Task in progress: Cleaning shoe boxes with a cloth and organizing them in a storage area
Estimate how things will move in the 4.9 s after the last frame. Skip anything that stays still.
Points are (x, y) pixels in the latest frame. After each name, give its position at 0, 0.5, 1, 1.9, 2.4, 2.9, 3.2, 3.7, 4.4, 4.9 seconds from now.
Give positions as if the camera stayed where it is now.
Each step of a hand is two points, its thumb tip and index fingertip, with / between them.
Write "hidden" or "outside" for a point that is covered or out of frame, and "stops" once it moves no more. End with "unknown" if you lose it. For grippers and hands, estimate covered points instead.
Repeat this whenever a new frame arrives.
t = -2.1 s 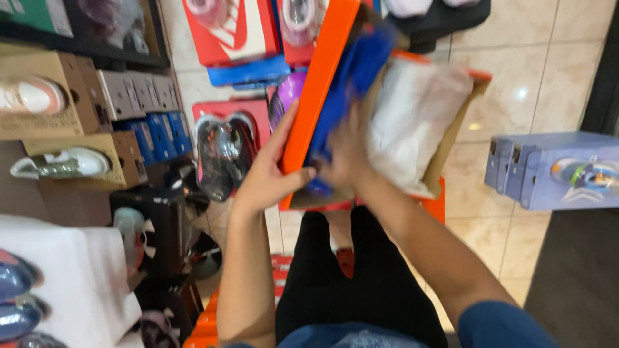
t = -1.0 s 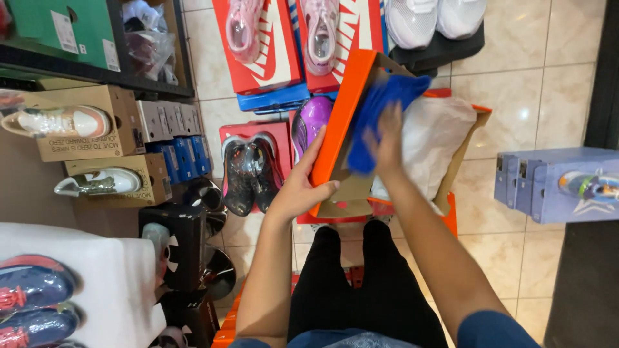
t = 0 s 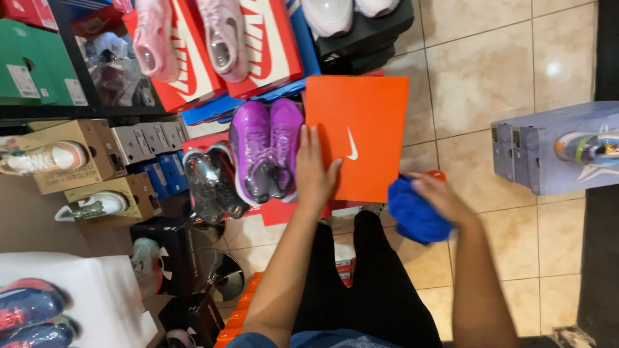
blue cleaning cloth: (418, 213) (401, 206) (375, 253) (391, 274) (392, 237) (407, 262) (414, 240) (413, 247) outside (462, 247)
orange Nike shoe box: (355, 139) (346, 133) (365, 159) (372, 170) (351, 143) (341, 152) stops
orange Nike shoe box with pink sneakers: (435, 177) (435, 177) (435, 177) (435, 177) (435, 177) (435, 177) (435, 177) (434, 214) (461, 276) (360, 185)
left hand: (338, 160)/(311, 126) (344, 151)/(309, 125) (344, 181)/(330, 148) (355, 207)/(351, 183) (346, 198)/(330, 178) (416, 226)/(417, 216) (403, 187)/(397, 171) (414, 190)/(415, 178) (400, 268)/(389, 223) (302, 226)/(279, 195)
right hand: (407, 188)/(400, 180) (382, 181)/(386, 163) (376, 234)/(389, 213) (411, 258)/(418, 245) (404, 222)/(410, 207) (425, 251)/(415, 251) (428, 234)/(425, 237) (428, 243)/(427, 241) outside/(500, 324) (436, 220)/(438, 194)

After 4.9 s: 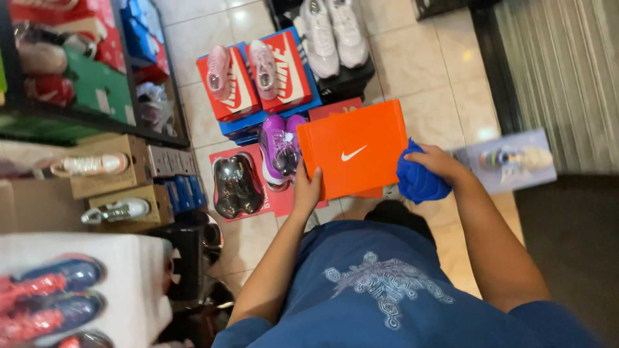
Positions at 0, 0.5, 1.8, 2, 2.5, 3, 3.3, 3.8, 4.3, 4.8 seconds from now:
blue cleaning cloth: (419, 177) (415, 134) (339, 175) (327, 132) (339, 138) (326, 178) (343, 134) (365, 155) (358, 147) (371, 133)
orange Nike shoe box with pink sneakers: (354, 150) (351, 163) (357, 151) (355, 161) (358, 159) (359, 153) (355, 161) (354, 155) (350, 158) (347, 157)
left hand: (322, 166)/(304, 154) (343, 192)/(322, 199) (336, 198)/(326, 197) (337, 191)/(324, 201) (342, 183)/(327, 199) (332, 188)/(325, 191) (331, 191)/(323, 194) (329, 193)/(322, 190) (331, 198)/(322, 194) (331, 191)/(321, 193)
right hand: (401, 158)/(401, 150) (388, 135)/(381, 131) (361, 198)/(339, 204) (330, 159)/(314, 154) (328, 153)/(322, 148) (309, 189)/(308, 185) (358, 157)/(337, 162) (386, 174)/(365, 181) (375, 178)/(351, 176) (377, 162)/(353, 152)

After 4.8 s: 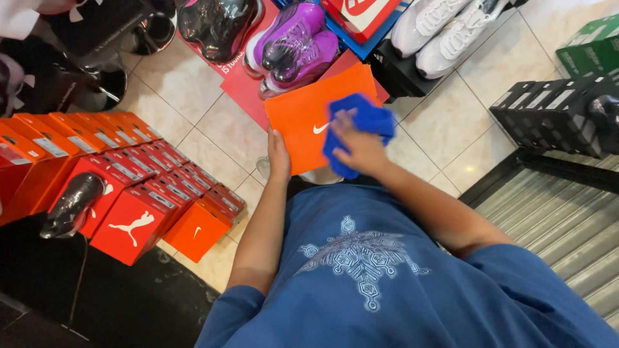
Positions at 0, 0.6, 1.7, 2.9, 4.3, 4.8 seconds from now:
blue cleaning cloth: (360, 129) (378, 139) (368, 131) (337, 157) (404, 114) (282, 82)
orange Nike shoe box with pink sneakers: (323, 120) (326, 118) (349, 108) (352, 107) (357, 104) (311, 85)
left hand: (278, 125)/(271, 116) (296, 125)/(274, 116) (337, 123)/(322, 92) (347, 120)/(334, 85) (337, 114)/(327, 88) (259, 116)/(238, 75)
right hand: (335, 151)/(331, 122) (368, 128)/(375, 114) (379, 119)/(382, 115) (350, 155)/(343, 147) (409, 93)/(401, 91) (282, 106)/(274, 69)

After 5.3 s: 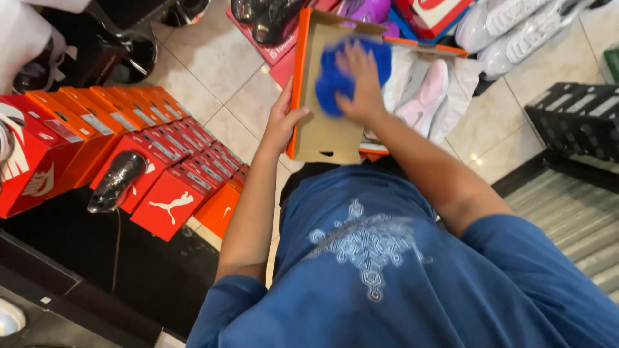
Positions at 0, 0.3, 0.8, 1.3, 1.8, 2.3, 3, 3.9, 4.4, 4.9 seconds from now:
blue cleaning cloth: (350, 73) (334, 118) (340, 115) (346, 114) (343, 116) (346, 108) (337, 107) (458, 154) (431, 167) (324, 211)
orange Nike shoe box with pink sneakers: (372, 92) (372, 100) (372, 100) (372, 104) (369, 110) (368, 114) (367, 112) (407, 108) (353, 167) (263, 267)
left hand: (309, 112)/(296, 78) (301, 108)/(291, 81) (304, 104)/(293, 76) (309, 110)/(297, 79) (310, 119)/(294, 85) (308, 120)/(295, 86) (313, 123)/(297, 87) (391, 120)/(360, 107) (343, 203)/(311, 184) (264, 290)/(236, 263)
right hand: (331, 106)/(330, 69) (323, 156)/(310, 115) (328, 151)/(317, 110) (330, 150)/(326, 104) (323, 146)/(321, 104) (327, 136)/(328, 93) (321, 133)/(323, 90) (451, 135)/(432, 125) (407, 153)/(397, 142) (312, 228)/(286, 192)

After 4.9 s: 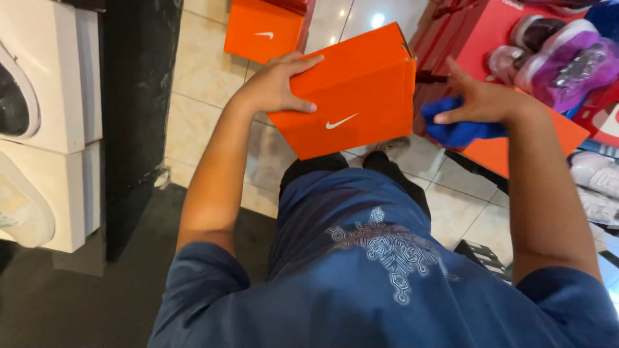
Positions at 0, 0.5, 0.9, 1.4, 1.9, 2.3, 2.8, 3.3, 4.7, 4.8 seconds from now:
blue cleaning cloth: (458, 124) (374, 123) (326, 103) (294, 85) (299, 58) (313, 70) (279, 80) (271, 82) (288, 87) (312, 90)
orange Nike shoe box with pink sneakers: (343, 95) (311, 81) (274, 59) (251, 40) (245, 45) (231, 52) (246, 24) (244, 21) (259, 21) (259, 21)
left hand: (315, 113)/(323, 59) (278, 55)/(270, 15) (243, 63)/(226, 63) (215, 42)/(214, 43) (240, 66)/(239, 37) (212, 70)/(209, 65) (234, 51)/(247, 53) (229, 45)/(242, 53) (227, 46)/(227, 69) (235, 51)/(235, 64)
right hand: (437, 122)/(438, 73) (349, 105)/(351, 83) (304, 83)/(309, 72) (276, 67)/(283, 61) (267, 54)/(274, 38) (300, 45)/(302, 53) (269, 56)/(286, 55) (270, 59)/(283, 59) (287, 62)/(299, 63) (322, 67)/(325, 71)

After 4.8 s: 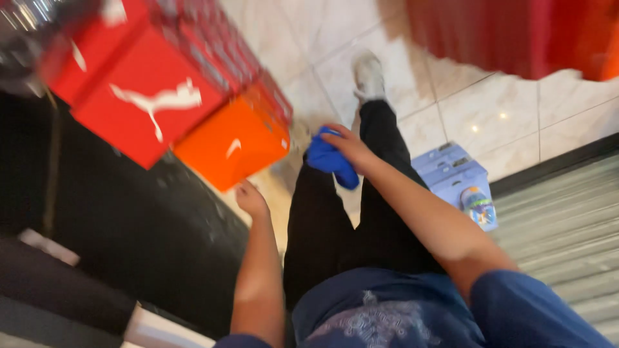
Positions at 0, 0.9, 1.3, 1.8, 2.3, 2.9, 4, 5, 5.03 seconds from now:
blue cleaning cloth: (332, 159) outside outside outside outside outside (455, 114) (280, 139) (278, 137)
orange Nike shoe box: (592, 50) outside outside outside outside outside (371, 201) (246, 165) (245, 164)
left hand: (243, 177)/(253, 183) outside outside outside outside outside (308, 248)/(293, 223) (281, 179)/(293, 177) (280, 177)/(294, 181)
right hand: (319, 134)/(324, 123) outside outside outside outside outside (456, 97)/(441, 95) (278, 138)/(272, 115) (275, 137)/(269, 112)

